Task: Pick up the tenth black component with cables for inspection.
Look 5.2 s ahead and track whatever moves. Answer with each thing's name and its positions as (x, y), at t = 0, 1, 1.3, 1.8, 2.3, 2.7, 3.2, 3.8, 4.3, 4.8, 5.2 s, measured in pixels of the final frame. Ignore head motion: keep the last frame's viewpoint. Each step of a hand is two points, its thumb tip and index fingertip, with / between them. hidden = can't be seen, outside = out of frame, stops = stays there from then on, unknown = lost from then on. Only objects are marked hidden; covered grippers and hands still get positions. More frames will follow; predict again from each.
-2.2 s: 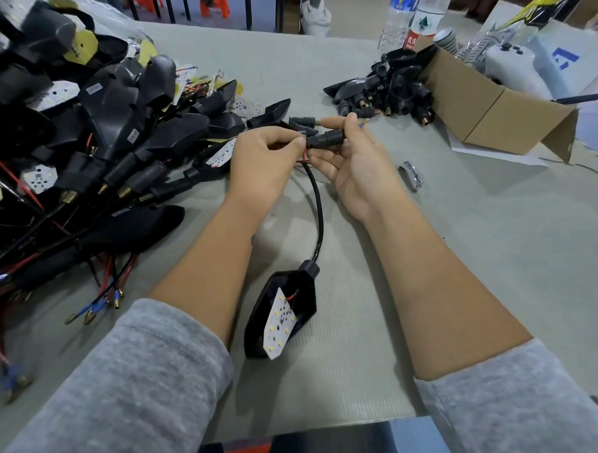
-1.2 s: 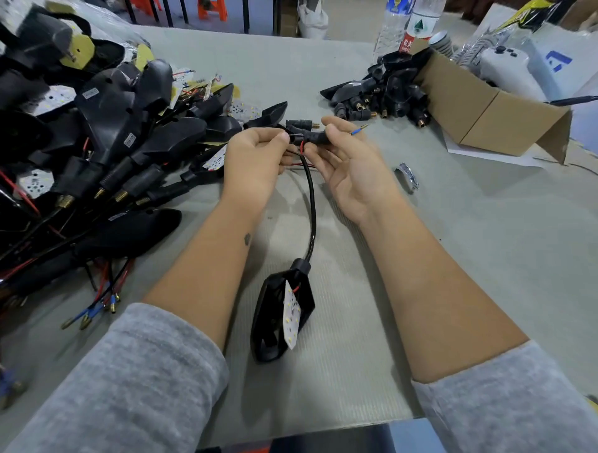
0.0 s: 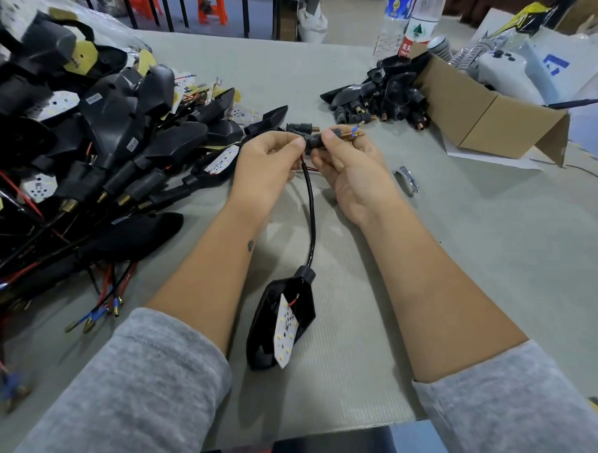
black turn-signal lamp with stem and cable: (281, 318) (281, 324) (279, 305) (273, 291) (270, 250) (266, 250) (277, 244) (277, 235) (278, 209) (294, 168) (292, 162)
left hand: (300, 143)/(304, 143) (308, 152)/(313, 158) (305, 152)/(312, 158) (302, 148)/(299, 150) (301, 159)/(302, 131) (307, 157)/(309, 154) (299, 160)/(305, 152) (311, 159)/(303, 156) (311, 164)/(306, 156) (311, 189)/(290, 161) (302, 171)/(299, 157)
right hand: (321, 136)/(330, 133) (328, 133)/(329, 132) (344, 125)/(344, 122) (320, 137)/(321, 141) (342, 134)/(348, 137) (323, 131)/(326, 144) (340, 118)/(341, 139) (319, 128)/(323, 150) (314, 132)/(318, 148) (360, 120)/(355, 135) (349, 125)/(352, 132)

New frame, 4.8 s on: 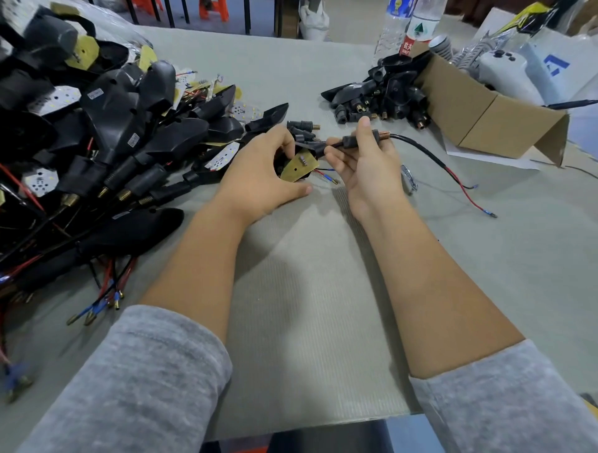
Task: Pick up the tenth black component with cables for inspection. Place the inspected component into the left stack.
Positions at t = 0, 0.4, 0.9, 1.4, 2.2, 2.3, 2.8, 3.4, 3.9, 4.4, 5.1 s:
black turn-signal lamp with stem and cable: (294, 165) (293, 160) (299, 134) (299, 141) (292, 134) (286, 132) (269, 128) (270, 126) (216, 76) (95, 53) (103, 52)
left hand: (311, 186)/(291, 159) (303, 169)/(299, 155) (297, 139)/(301, 141) (286, 129)/(281, 164) (279, 119)/(286, 131) (275, 117)/(278, 129) (257, 103)/(255, 103) (254, 99)/(261, 111) (192, 41)/(214, 67) outside (291, 128)/(299, 128)
right hand: (361, 118)/(355, 134) (349, 123)/(353, 130) (310, 146)/(377, 107) (313, 152)/(366, 110) (324, 128)/(338, 115) (350, 114)/(331, 117) (363, 128)/(353, 132) (367, 132)/(358, 133) (318, 109)/(310, 109) (87, 165)/(60, 144) (296, 172)/(293, 164)

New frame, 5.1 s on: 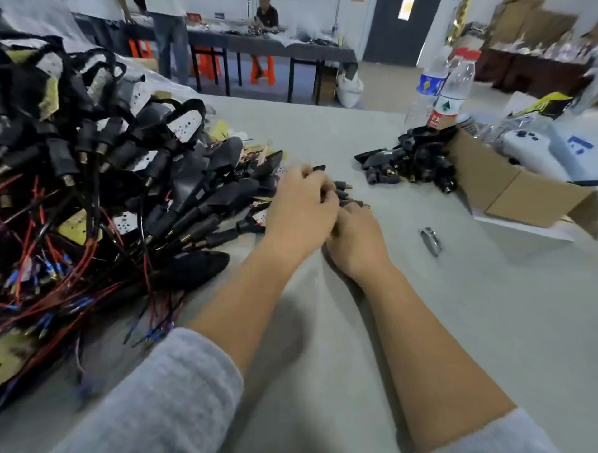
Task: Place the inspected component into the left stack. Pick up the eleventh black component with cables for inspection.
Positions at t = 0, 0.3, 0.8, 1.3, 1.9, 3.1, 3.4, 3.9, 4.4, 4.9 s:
yellow-backed LED board with cable: (261, 217) (261, 217) hidden hidden hidden (339, 314) (355, 336) (360, 367) stops
black plastic lamp housing: hidden hidden hidden hidden hidden (345, 221) (347, 225) (335, 217) (330, 215) (319, 197)
left hand: (327, 190)/(333, 189) (335, 204)/(341, 200) (291, 209)/(293, 185) (317, 196)/(321, 196) (349, 195)/(353, 190) (334, 219)/(329, 219) (341, 229)/(351, 204) (337, 227)/(335, 222) (318, 215)/(318, 228) (306, 204)/(315, 191)
right hand: (327, 225)/(325, 217) (337, 215)/(335, 205) (392, 188)/(379, 177) (427, 188)/(417, 171) (406, 185)/(384, 187) (381, 195)/(367, 188) (372, 190)/(358, 190) (355, 204)/(341, 209) (350, 201)/(343, 211) (339, 208)/(331, 203)

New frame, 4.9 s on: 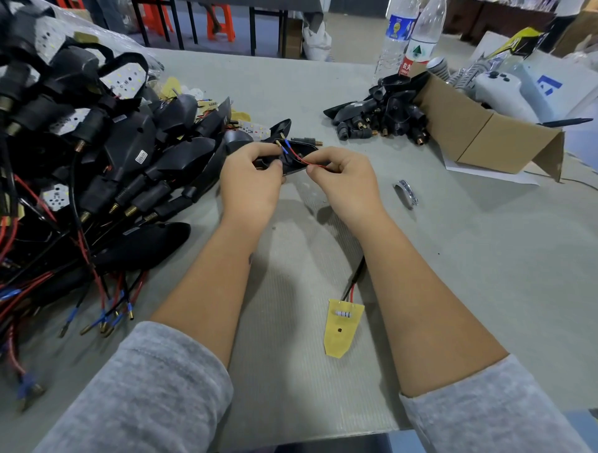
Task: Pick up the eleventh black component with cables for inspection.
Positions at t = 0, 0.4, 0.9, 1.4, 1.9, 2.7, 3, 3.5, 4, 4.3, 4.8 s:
yellow-backed LED board with cable: (342, 327) (354, 324) (355, 323) (359, 328) (357, 333) (358, 334) (358, 335) (358, 339) (359, 339) (357, 339) (357, 333)
black plastic lamp housing: (288, 157) (285, 159) (289, 151) (296, 156) (295, 164) (291, 167) (288, 162) (300, 162) (301, 162) (304, 161) (290, 160)
left hand: (274, 165)/(283, 150) (272, 166)/(273, 148) (284, 160)/(268, 135) (285, 153)/(276, 135) (286, 158)/(281, 136) (276, 146)/(277, 130) (271, 146)/(270, 133) (288, 148)/(288, 134) (293, 148)/(295, 133) (298, 153)/(303, 134) (261, 138)/(273, 132)
right hand: (310, 168)/(301, 162) (308, 160)/(298, 154) (307, 167)/(293, 163) (317, 157)/(309, 154) (309, 149)/(295, 160) (303, 166)/(297, 174) (301, 160)/(294, 167) (309, 155)/(301, 162) (310, 162)/(302, 158) (311, 159)/(316, 158) (302, 167)/(295, 173)

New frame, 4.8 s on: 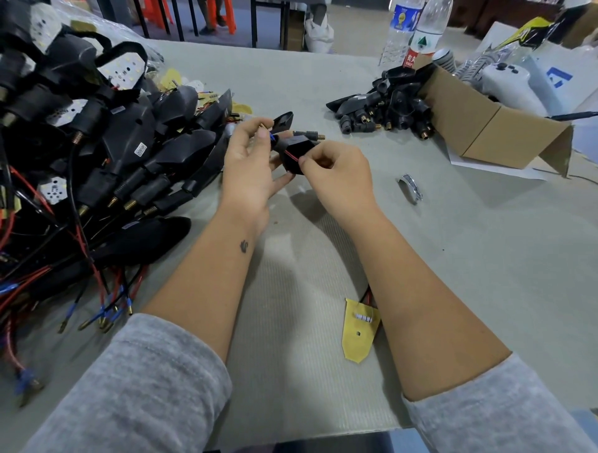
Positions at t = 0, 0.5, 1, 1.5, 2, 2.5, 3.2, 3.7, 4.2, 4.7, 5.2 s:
yellow-backed LED board with cable: (360, 330) (365, 315) (353, 259) (326, 232) (319, 191) (311, 150) (307, 154) (296, 196) (322, 229) (339, 248) (368, 276)
black plastic lamp housing: (292, 153) (294, 162) (276, 157) (287, 155) (297, 157) (280, 141) (303, 154) (298, 196) (321, 230) (339, 248) (359, 265)
left hand: (263, 130)/(275, 124) (284, 136)/(300, 134) (231, 125)/(249, 119) (241, 122)/(261, 119) (275, 137)/(295, 137) (231, 127)/(253, 127) (270, 136)/(286, 135) (283, 141)/(303, 153) (325, 169)/(303, 193) (241, 125)/(267, 128) (209, 119)/(233, 108)
right hand: (305, 160)/(298, 167) (298, 158)/(293, 169) (305, 167)/(301, 168) (296, 178)/(303, 176) (305, 167)/(305, 162) (315, 159)/(312, 150) (316, 149)/(322, 153) (319, 140)/(310, 159) (325, 147)/(319, 160) (298, 179)/(296, 196) (300, 212)/(304, 224)

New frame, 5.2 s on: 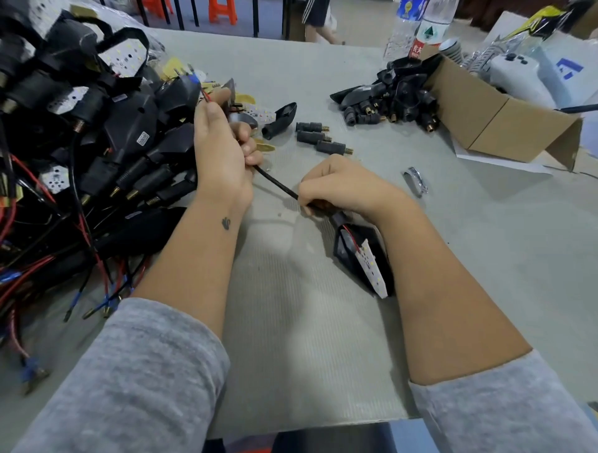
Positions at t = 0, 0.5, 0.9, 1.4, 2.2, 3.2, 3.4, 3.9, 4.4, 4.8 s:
yellow-backed LED board with cable: (372, 268) (362, 303) (359, 308) (355, 313) (356, 313) (349, 335) (352, 340) (344, 340) (326, 353) (323, 352)
black plastic lamp housing: (363, 257) (352, 272) (348, 273) (347, 273) (348, 273) (351, 286) (351, 290) (352, 291) (352, 312) (352, 312)
black rubber stem with brass thread: (332, 148) (326, 148) (341, 146) (332, 143) (345, 138) (311, 151) (311, 152) (323, 150) (326, 150) (331, 149)
left hand: (212, 108)/(236, 96) (277, 139)/(287, 142) (286, 141)/(291, 148) (302, 150)/(305, 162) (315, 150)/(315, 156) (281, 132)/(299, 131) (290, 131)/(313, 133) (275, 118)/(291, 117) (268, 110)/(286, 128) (282, 118)/(290, 124)
right hand: (303, 203)/(308, 216) (325, 166)/(317, 139) (332, 161)/(332, 154) (335, 157)/(341, 144) (353, 117)/(343, 132) (312, 145)/(309, 141) (309, 145)/(311, 142) (344, 128)/(316, 141) (349, 129)/(322, 140) (354, 130)/(326, 138)

